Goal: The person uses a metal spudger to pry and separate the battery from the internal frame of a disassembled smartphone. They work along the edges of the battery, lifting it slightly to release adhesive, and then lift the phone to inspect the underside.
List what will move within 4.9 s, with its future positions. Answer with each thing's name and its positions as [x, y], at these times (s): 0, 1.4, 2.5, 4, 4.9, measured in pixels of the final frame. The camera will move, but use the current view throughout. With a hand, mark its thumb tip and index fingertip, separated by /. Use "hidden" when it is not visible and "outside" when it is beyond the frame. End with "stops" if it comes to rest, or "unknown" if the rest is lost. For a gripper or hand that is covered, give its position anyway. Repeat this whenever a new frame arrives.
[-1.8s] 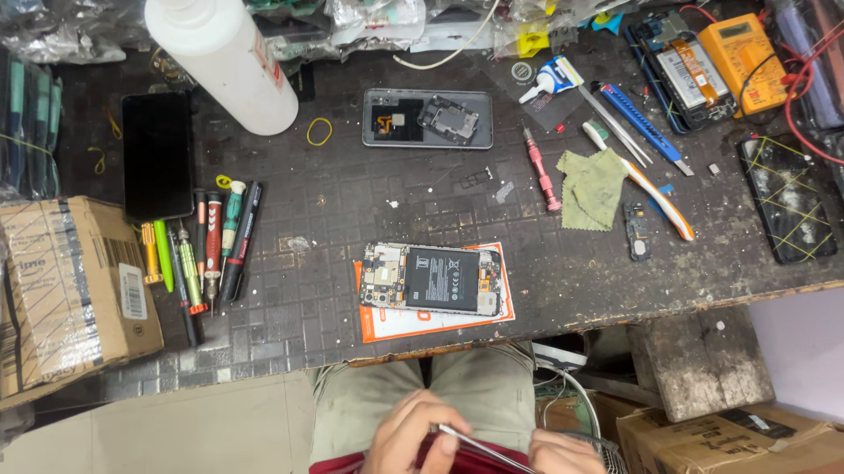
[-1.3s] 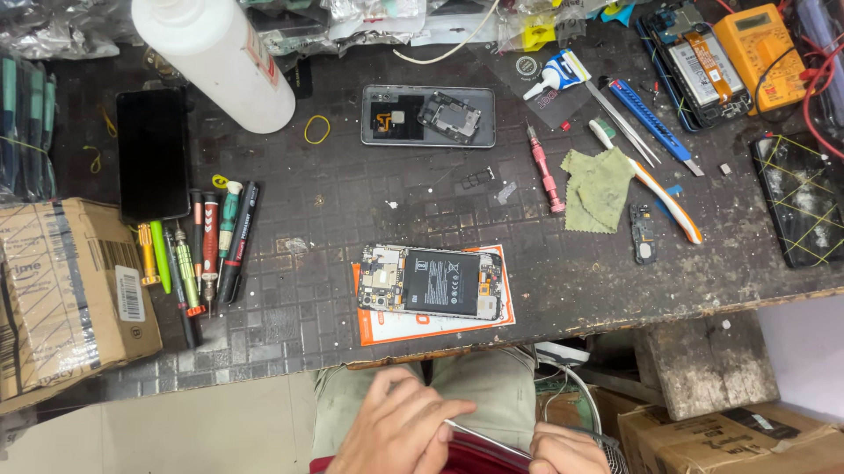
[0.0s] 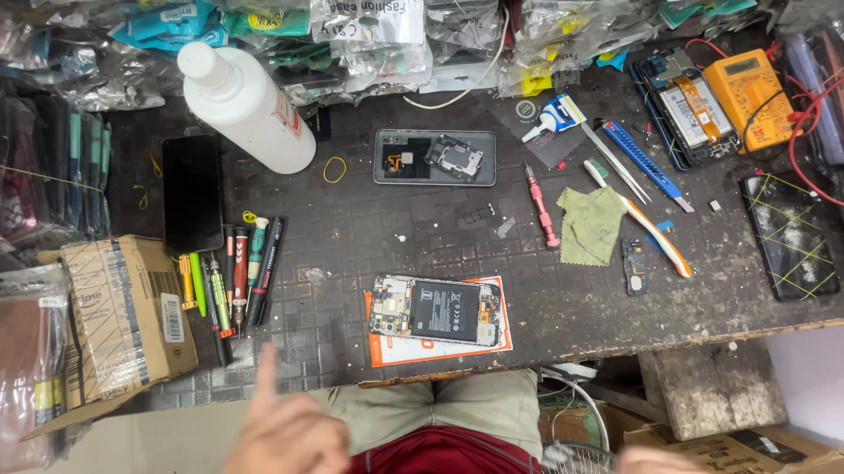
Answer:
metal spudger: hidden [446, 377] [428, 362] [461, 392] [484, 461]
blue utility knife: [644, 162] [644, 162] [812, 244] [544, 329] [575, 281]
left hand: [339, 432]/[326, 459] [437, 384]/[451, 416] [423, 371]/[448, 388] [461, 406]/[475, 428] [488, 471]/outside
right hand: [639, 468]/[639, 472] [654, 236]/[664, 213] outside [561, 338]/[538, 324] [584, 308]/[550, 269]

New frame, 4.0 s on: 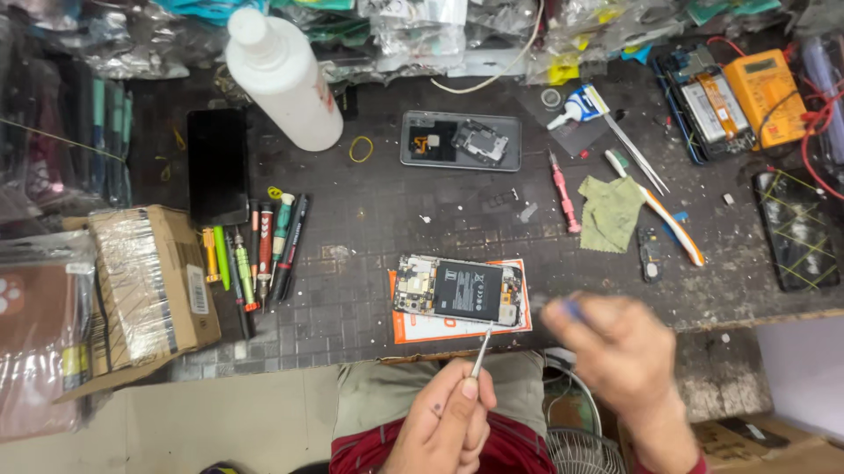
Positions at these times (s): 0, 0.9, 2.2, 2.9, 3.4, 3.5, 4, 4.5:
metal spudger: [473, 374] [495, 440] [498, 410] [501, 412] [507, 430] [503, 421] [514, 418] [689, 302]
blue utility knife: [572, 309] [599, 266] [572, 374] [581, 362] [683, 347] [679, 356] [632, 381] [759, 305]
left hand: [473, 386]/[486, 408] [500, 448]/[496, 459] [494, 426]/[500, 451] [495, 431]/[499, 455] [502, 448]/outside [496, 437]/[499, 464] [523, 427]/[536, 436] [521, 424]/[519, 395]
right hand: [573, 323]/[554, 308] [594, 296]/[564, 257] [536, 390]/[536, 353] [526, 382]/[527, 378] [614, 324]/[623, 318] [625, 338]/[624, 336] [589, 379]/[585, 346] [741, 285]/[728, 292]

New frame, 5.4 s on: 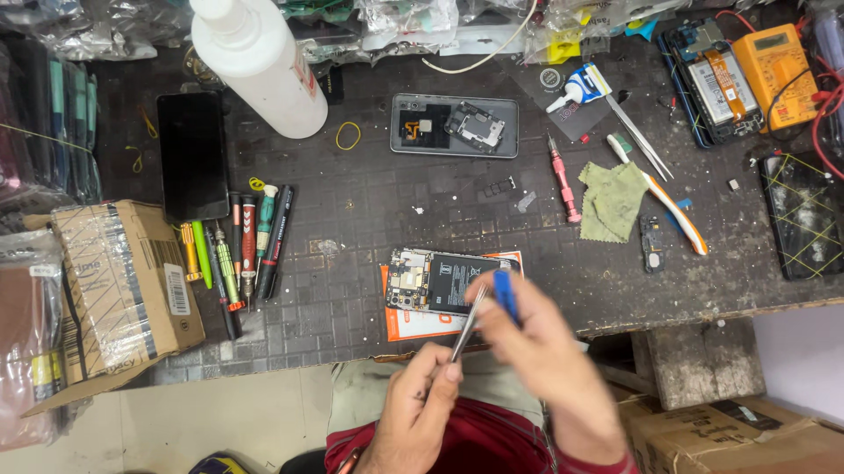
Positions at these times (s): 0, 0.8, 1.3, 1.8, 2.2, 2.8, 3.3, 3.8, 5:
opened smartphone with exposed battery: [448, 282] [448, 282] [451, 283] [449, 285] [463, 277] [442, 325] [458, 329] [467, 330] [453, 335]
metal spudger: [462, 341] [483, 352] [511, 260] [476, 264] [508, 265] [647, 399] [611, 442] [568, 428] outside
blue utility knife: [505, 296] [635, 189] stops
left hand: [454, 369]/[458, 379] [466, 375]/[471, 392] [455, 372]/[447, 343] [448, 367]/[422, 330] [427, 351]/[385, 297] [372, 282]/[489, 257] [396, 275]/[501, 258] [406, 278]/[510, 268] [391, 296]/[489, 296]
right hand: [486, 302]/[476, 293] [486, 374]/[475, 342] [479, 325]/[489, 253] [471, 321]/[478, 254] [483, 322]/[500, 253] [605, 382]/[586, 374] [553, 430]/[564, 421] [511, 412]/[520, 409] [485, 422]/[499, 433]

